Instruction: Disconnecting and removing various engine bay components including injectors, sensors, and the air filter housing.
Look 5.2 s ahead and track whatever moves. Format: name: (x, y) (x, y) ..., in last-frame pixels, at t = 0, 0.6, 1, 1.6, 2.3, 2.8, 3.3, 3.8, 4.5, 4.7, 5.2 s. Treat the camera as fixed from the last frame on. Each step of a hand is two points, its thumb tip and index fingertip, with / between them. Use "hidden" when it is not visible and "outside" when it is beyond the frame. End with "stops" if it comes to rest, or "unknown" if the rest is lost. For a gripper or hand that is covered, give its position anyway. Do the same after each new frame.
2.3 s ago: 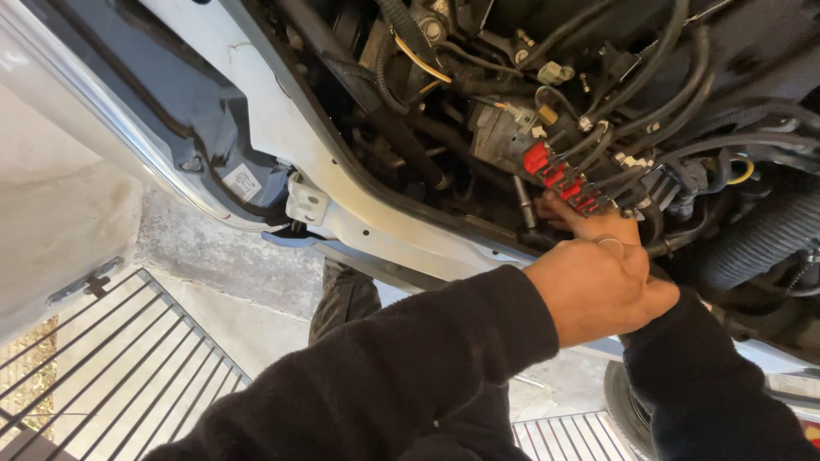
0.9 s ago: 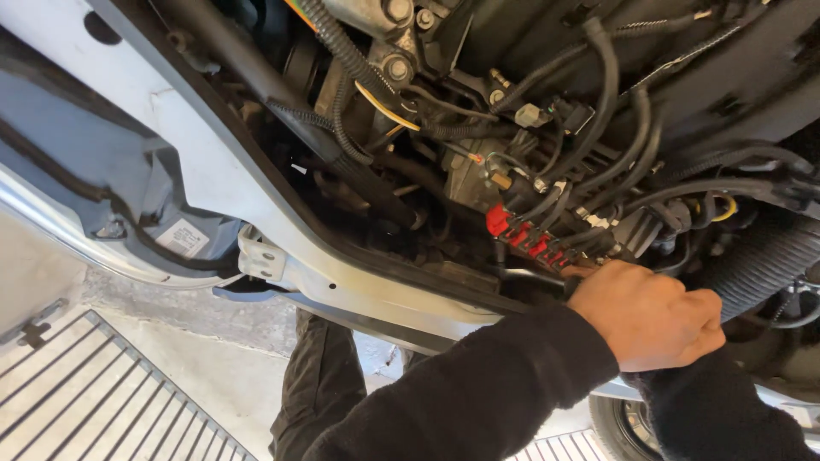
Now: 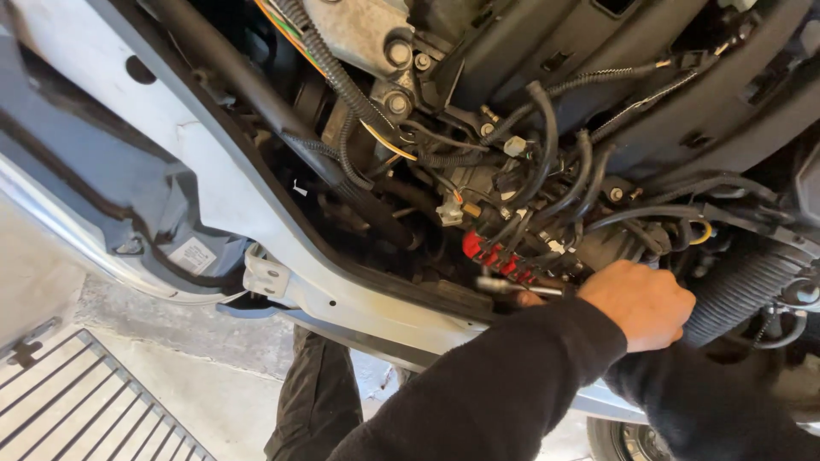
ratchet wrench with black and orange handle: (545, 291) (532, 296) (558, 285) (503, 259) (552, 265) (484, 257) (433, 244) (484, 262) (455, 246) (450, 241) (456, 262)
long steel socket: (487, 271) (491, 263) (495, 254) (505, 245) (505, 245) (489, 252) (475, 257) (528, 276) (504, 262) (488, 251) hidden
injector rail with red injectors: (506, 260) (516, 256) (590, 241) (576, 229) (567, 227) (568, 229) (564, 233) (574, 229) (555, 223) (537, 221) (487, 235)
left hand: (668, 325)/(662, 319) (565, 297)/(551, 296) (667, 341)/(636, 344) (466, 237)/(507, 252) (603, 251)/(571, 254) (460, 271)/(445, 251) (429, 257)/(417, 210) (471, 277)/(473, 239) (428, 251)/(430, 218) (434, 251)/(430, 221) (438, 252)/(433, 248)
right hand: (551, 280)/(543, 270) (534, 300)/(525, 289) (598, 277)/(567, 239) (569, 266)/(560, 246) (568, 264)/(561, 245) (574, 272)/(561, 250) (573, 273)/(561, 244) (579, 272)/(576, 241) (568, 263)/(545, 265) (547, 261)/(527, 257) (496, 262)/(487, 261)

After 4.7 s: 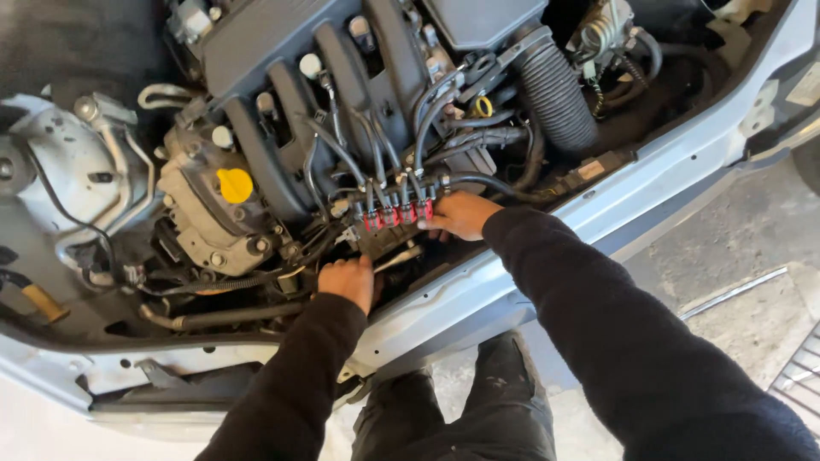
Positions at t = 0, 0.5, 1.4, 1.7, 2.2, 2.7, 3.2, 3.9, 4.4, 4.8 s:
ratchet wrench with black and orange handle: (384, 265) (408, 267) (415, 250) (411, 246) (359, 248) (334, 240) (336, 229) (319, 249) (306, 241) (294, 240)
long steel socket: (413, 245) hidden hidden hidden hidden (413, 244) (431, 235) hidden hidden hidden
injector rail with red injectors: (398, 213) (415, 233) (416, 224) (417, 225) (425, 220) (375, 208) (376, 209) (392, 215) (380, 223) (372, 231)
left hand: (381, 279)/(363, 270) (393, 273)/(391, 273) (410, 274)/(406, 273) (404, 266)/(401, 267) (386, 262)/(362, 240) (347, 223)/(341, 194) (349, 209)/(346, 178) (340, 228)/(344, 205) (334, 227)/(338, 208) (326, 229)/(338, 211)
right hand: (422, 224)/(428, 227) (428, 242)/(439, 241) (428, 234)/(424, 238) (429, 233)/(425, 238) (429, 233)/(424, 236) (424, 228)/(426, 230) (430, 230)/(438, 230) (416, 241)/(423, 244) (417, 239)/(413, 244) (410, 246)/(420, 246)

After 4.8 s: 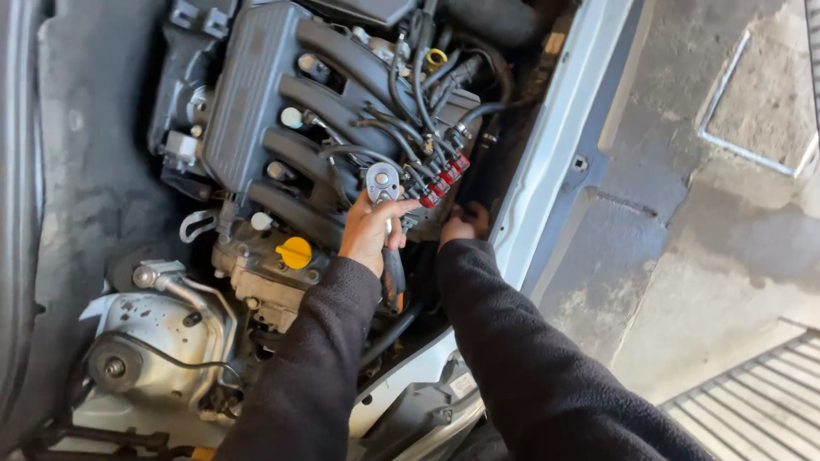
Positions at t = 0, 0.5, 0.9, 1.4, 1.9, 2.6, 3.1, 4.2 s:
left hand: (409, 202)/(403, 189) (409, 201)/(405, 189) (403, 200)/(404, 190) (400, 198)/(403, 188) (397, 194)/(398, 183) stops

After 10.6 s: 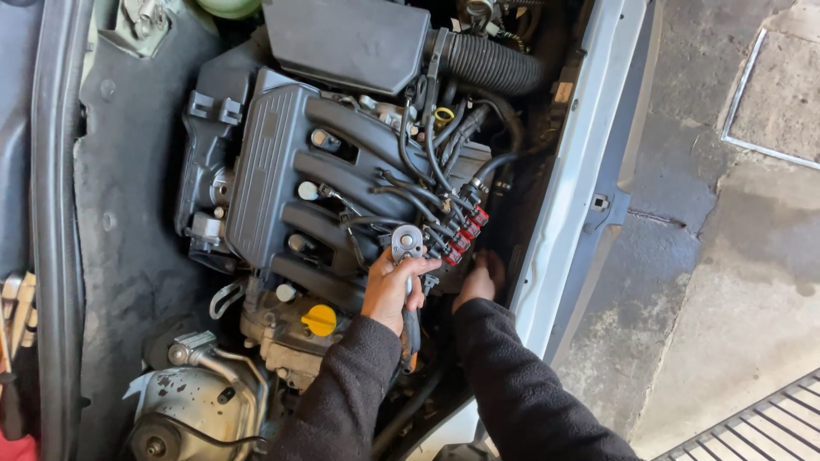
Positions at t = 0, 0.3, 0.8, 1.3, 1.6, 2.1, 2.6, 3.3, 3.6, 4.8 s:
ratchet wrench with black and orange handle: (409, 292) (410, 292) (411, 293) (411, 292) (412, 295) (413, 295) (413, 295) (415, 296) (413, 297) (423, 301)
long steel socket: hidden hidden (477, 255) (477, 256) (477, 257) (477, 258) (477, 258) (478, 259) (479, 263) (480, 333)
right hand: (482, 252)/(488, 250) (481, 252)/(490, 253) (477, 257)/(487, 251) (480, 253)/(486, 257) (477, 255)/(483, 255) (476, 258)/(488, 252) (479, 254)/(481, 257) (494, 259)/(476, 263) (501, 268)/(479, 271) (492, 319)/(476, 318)

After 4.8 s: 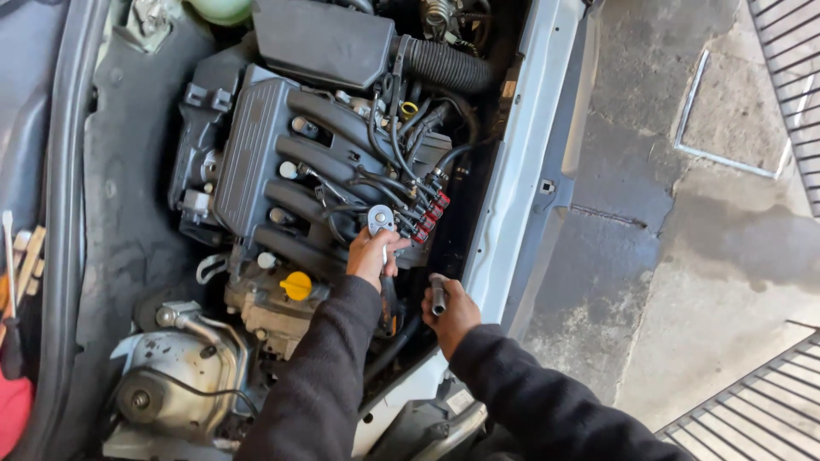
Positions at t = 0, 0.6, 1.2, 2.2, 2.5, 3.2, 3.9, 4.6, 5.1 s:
ratchet wrench with black and orange handle: (386, 266) (397, 303) (428, 342) (535, 274) (553, 278) (542, 287) (587, 246) (529, 287) (525, 289)
long steel socket: (437, 296) (496, 326) (511, 278) (521, 232) (548, 235) (548, 266) (577, 223) (517, 267) (509, 267)
injector rail with red injectors: (428, 216) (432, 226) (438, 226) (438, 226) (438, 226) (438, 226) (438, 226) (444, 230) (433, 199)
left hand: (392, 235)/(394, 230) (400, 273)/(395, 263) (451, 325)/(436, 321) (520, 240)/(514, 238) (526, 245)/(527, 241) (543, 259)/(528, 260) (577, 218)/(565, 228) (518, 264)/(511, 269) (511, 262)/(500, 267)
right hand: (447, 283)/(433, 283) (492, 298)/(473, 304) (503, 259)/(489, 260) (539, 227)/(533, 218) (500, 173)/(498, 174) (477, 159)/(465, 149) (470, 163)/(448, 154) (438, 225)/(429, 192) (413, 170)/(434, 162)

